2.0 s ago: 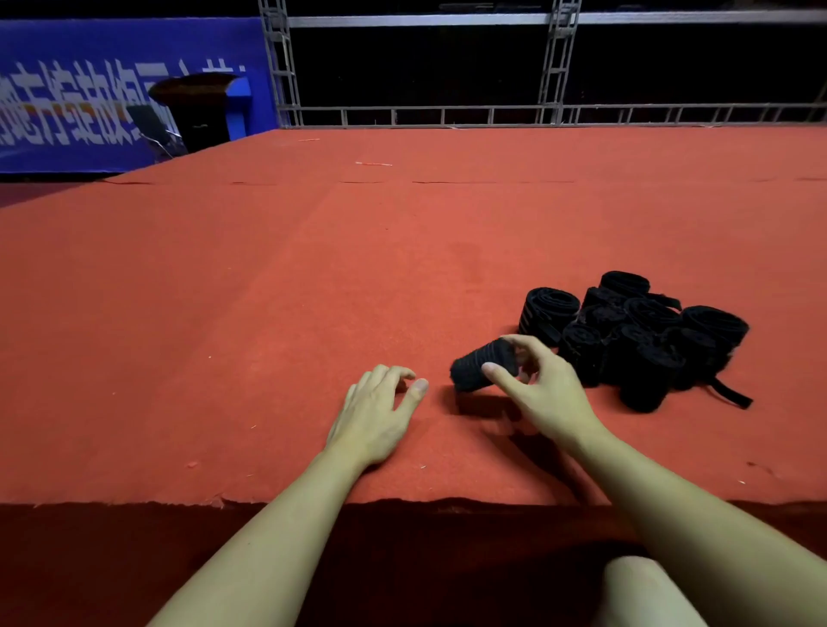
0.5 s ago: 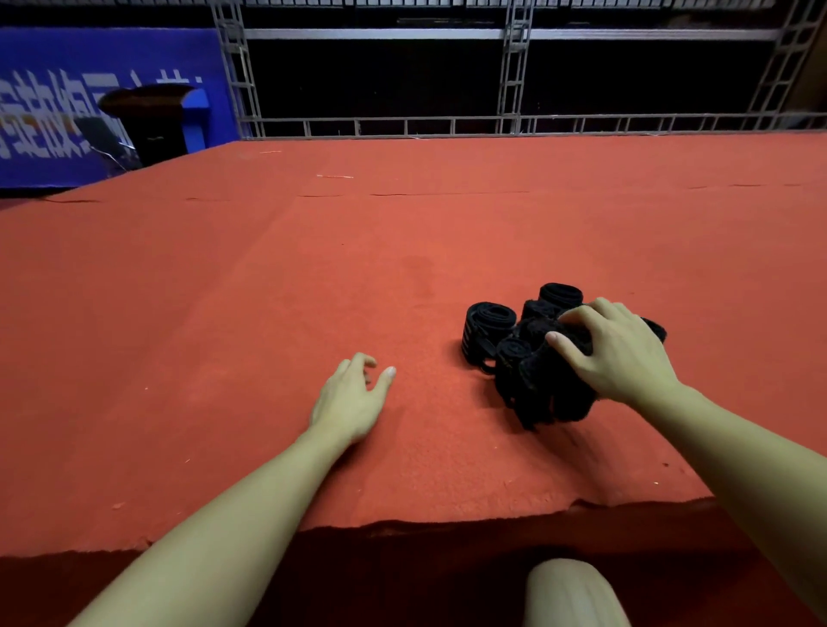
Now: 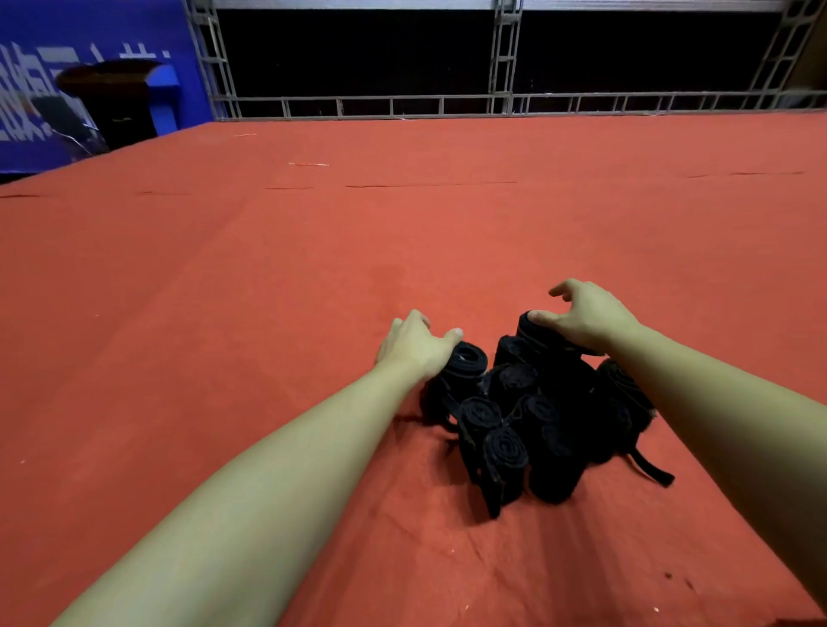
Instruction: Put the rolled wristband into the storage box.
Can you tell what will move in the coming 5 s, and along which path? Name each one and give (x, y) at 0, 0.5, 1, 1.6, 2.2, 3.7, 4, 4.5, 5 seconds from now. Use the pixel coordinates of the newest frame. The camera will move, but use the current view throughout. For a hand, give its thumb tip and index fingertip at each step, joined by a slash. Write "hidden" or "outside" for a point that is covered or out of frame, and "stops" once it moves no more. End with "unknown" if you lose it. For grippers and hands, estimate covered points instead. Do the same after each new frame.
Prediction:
rolled black wristband with grey stripes: (455, 376) (457, 384) (448, 355) (520, 343) outside outside stops
rolled black wristband with grey stripes: (543, 332) (539, 332) (546, 308) (631, 350) outside outside stops
left hand: (459, 329)/(424, 327) (491, 350)/(450, 358) (465, 338)/(429, 343) (522, 342)/(503, 303) outside outside outside (587, 359)/(573, 339) (591, 357)/(554, 343)
right hand: (528, 315)/(553, 295) (519, 335)/(544, 308) (533, 296)/(560, 276) (608, 319)/(650, 314) outside outside outside (658, 383)/(686, 373) (615, 379)/(641, 374)

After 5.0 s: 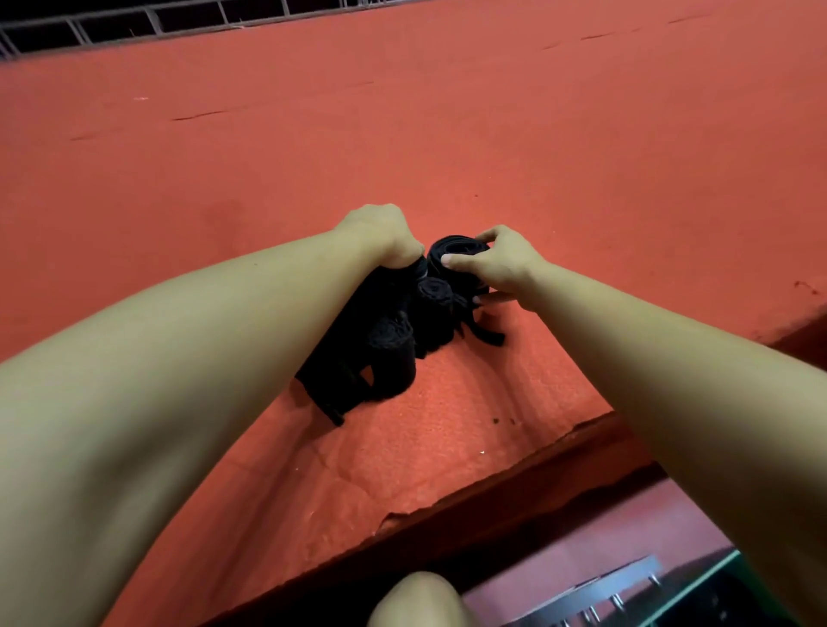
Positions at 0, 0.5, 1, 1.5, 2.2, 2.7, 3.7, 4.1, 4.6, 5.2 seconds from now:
rolled black wristband with grey stripes: (403, 277) (405, 275) (407, 279) (410, 261) (585, 297) outside outside outside outside outside
rolled black wristband with grey stripes: (457, 265) (463, 263) (491, 264) (506, 255) (677, 328) outside outside outside outside outside
left hand: (419, 244)/(388, 239) (449, 255)/(409, 260) (442, 262)/(409, 262) (430, 257)/(399, 250) (599, 296)/(576, 234) outside/(795, 563) outside outside/(683, 619) (779, 626)/(756, 545) (360, 410)/(350, 374)
right hand: (441, 259)/(471, 249) (449, 263)/(467, 254) (455, 240)/(500, 246) (484, 237)/(505, 223) (643, 340)/(715, 282) outside outside outside (781, 621)/(786, 580) (420, 409)/(434, 344)

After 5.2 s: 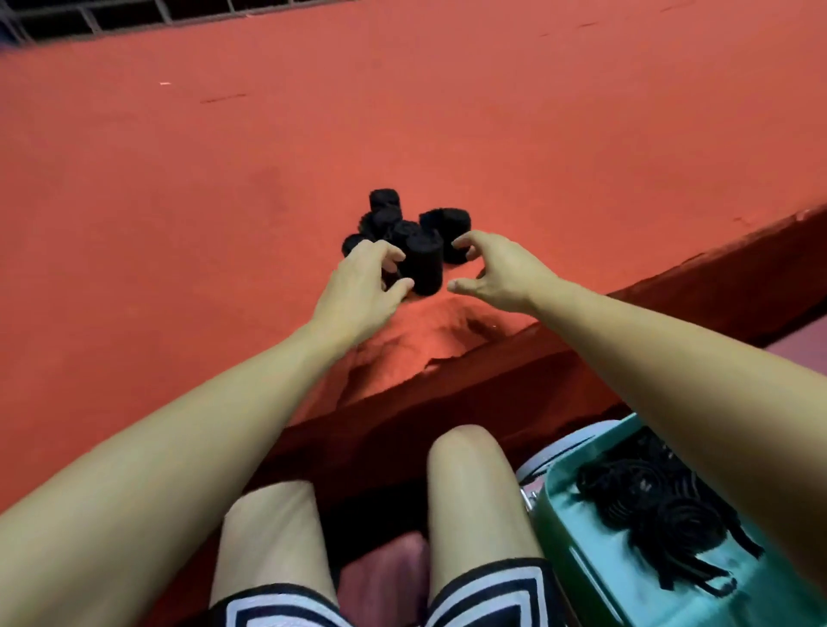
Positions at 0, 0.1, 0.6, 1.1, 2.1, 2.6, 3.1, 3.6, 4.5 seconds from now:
small rolled black wristband: (386, 278) (386, 278) (385, 267) (399, 278) (678, 422) (770, 561) (748, 571) (750, 563) (758, 574)
small rolled black wristband: (424, 262) (424, 262) (416, 268) (426, 277) (720, 433) (799, 548) (778, 547) (773, 545) (764, 550)
left hand: (409, 282)/(400, 261) (383, 273)/(366, 253) (400, 265)/(373, 240) (414, 272)/(394, 237) (690, 422)/(681, 393) (771, 554)/(758, 515) (755, 587)/(737, 544) (773, 585)/(719, 511) (576, 327)/(558, 302)
right hand: (448, 287)/(457, 247) (425, 278)/(440, 234) (401, 259)/(417, 229) (414, 272)/(416, 252) (711, 436)/(706, 408) (795, 547)/(787, 511) (756, 543)/(776, 515) (753, 531)/(763, 520) (608, 310)/(607, 294)

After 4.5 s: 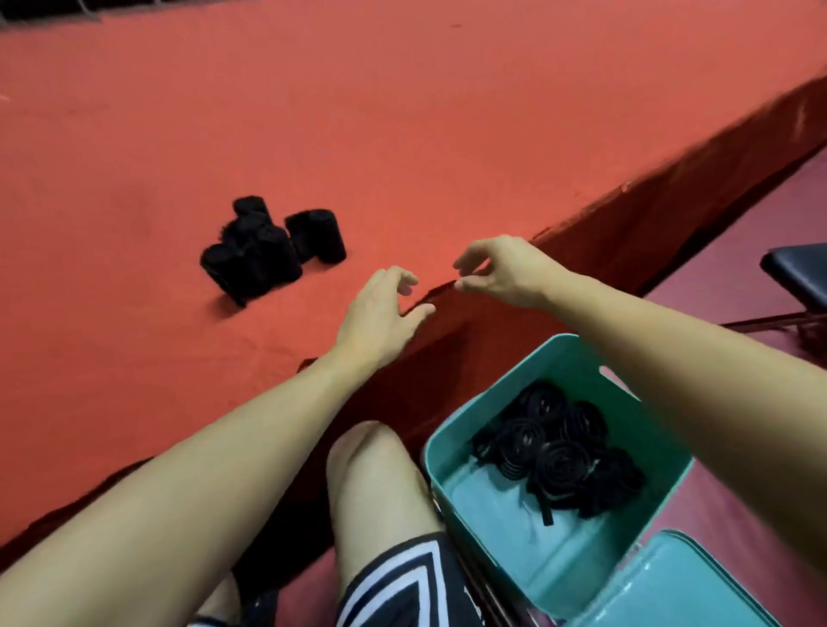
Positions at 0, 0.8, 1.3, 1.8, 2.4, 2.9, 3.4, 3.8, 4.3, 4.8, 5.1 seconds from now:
small rolled black wristband: (227, 271) (226, 272) (220, 277) (226, 270) (471, 363) (495, 461) (490, 473) stops
small rolled black wristband: (320, 237) (321, 235) (323, 232) (335, 243) (525, 370) (533, 484) (518, 484) (518, 492) (518, 492) hidden hidden
left hand: (432, 307)/(415, 286) (239, 262)/(203, 242) (211, 267)/(202, 251) (220, 254)/(215, 254) (475, 366)/(475, 321) (497, 478)/(504, 436) (495, 489)/(490, 447) (505, 472)/(504, 427) (417, 345)/(407, 316) (210, 247)/(193, 233) (231, 204)/(221, 220)
right hand: (457, 288)/(458, 272) (309, 237)/(312, 196) (321, 238)/(316, 220) (332, 240)/(328, 231) (519, 388)/(524, 346) (525, 501)/(530, 456) (502, 502)/(524, 458) (507, 480)/(536, 438) (446, 347)/(455, 320) (293, 265)/(307, 228) (273, 258)/(278, 232)

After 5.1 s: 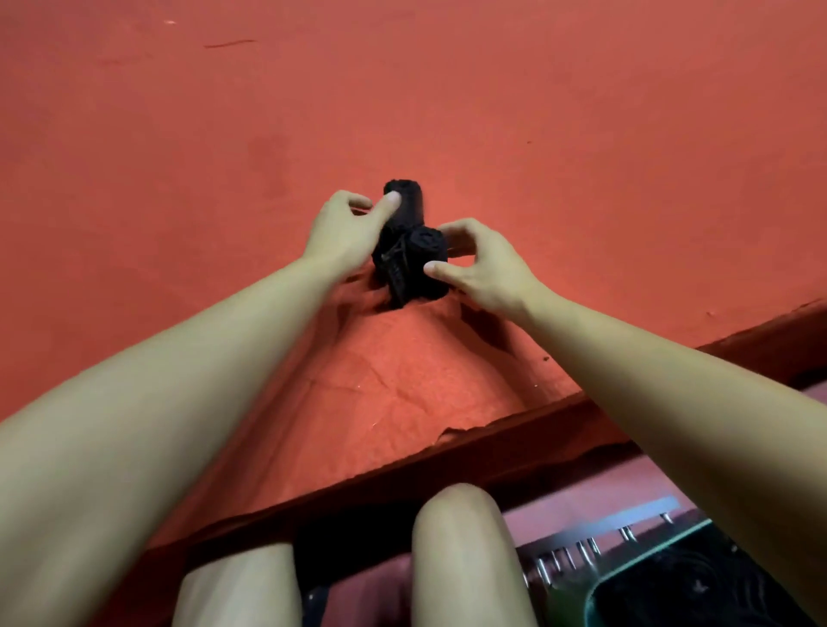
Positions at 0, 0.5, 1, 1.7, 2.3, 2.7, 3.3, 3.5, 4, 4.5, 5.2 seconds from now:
small rolled black wristband: (392, 243) (397, 252) (464, 278) outside outside outside outside outside stops
small rolled black wristband: (428, 262) (457, 280) (545, 323) outside outside outside outside stops
small rolled black wristband: (404, 203) (404, 203) (404, 203) (404, 203) (404, 203) (404, 203) (404, 203) (404, 203) (404, 203) (404, 203) (421, 221)
left hand: (394, 195)/(374, 208) (425, 224)/(389, 225) (464, 266)/(449, 248) outside/(752, 585) outside outside outside outside (643, 453)/(635, 417) (418, 257)/(376, 225) (441, 241)/(419, 214)
right hand: (428, 271)/(438, 237) (441, 285)/(457, 247) (518, 324)/(529, 281) outside outside outside outside outside (702, 479)/(694, 429) (464, 285)/(473, 255) (448, 199)/(437, 217)

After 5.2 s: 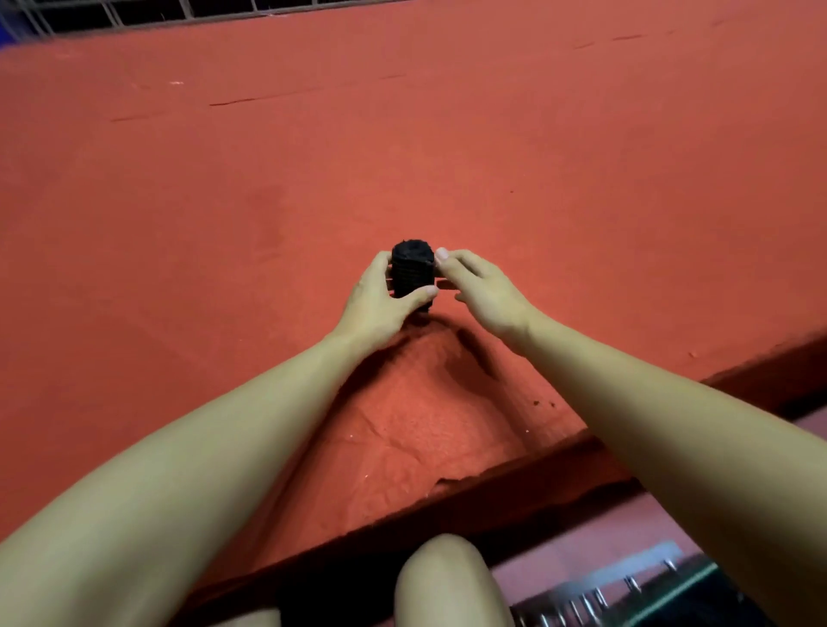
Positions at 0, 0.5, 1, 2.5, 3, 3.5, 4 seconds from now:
small rolled black wristband: (412, 271) (624, 512) outside outside outside outside outside
left hand: (433, 290)/(410, 264) (631, 553)/(614, 495) outside/(695, 595) outside/(673, 585) outside/(683, 585) outside outside
right hand: (437, 252)/(428, 268) (626, 541)/(622, 476) outside outside outside outside outside

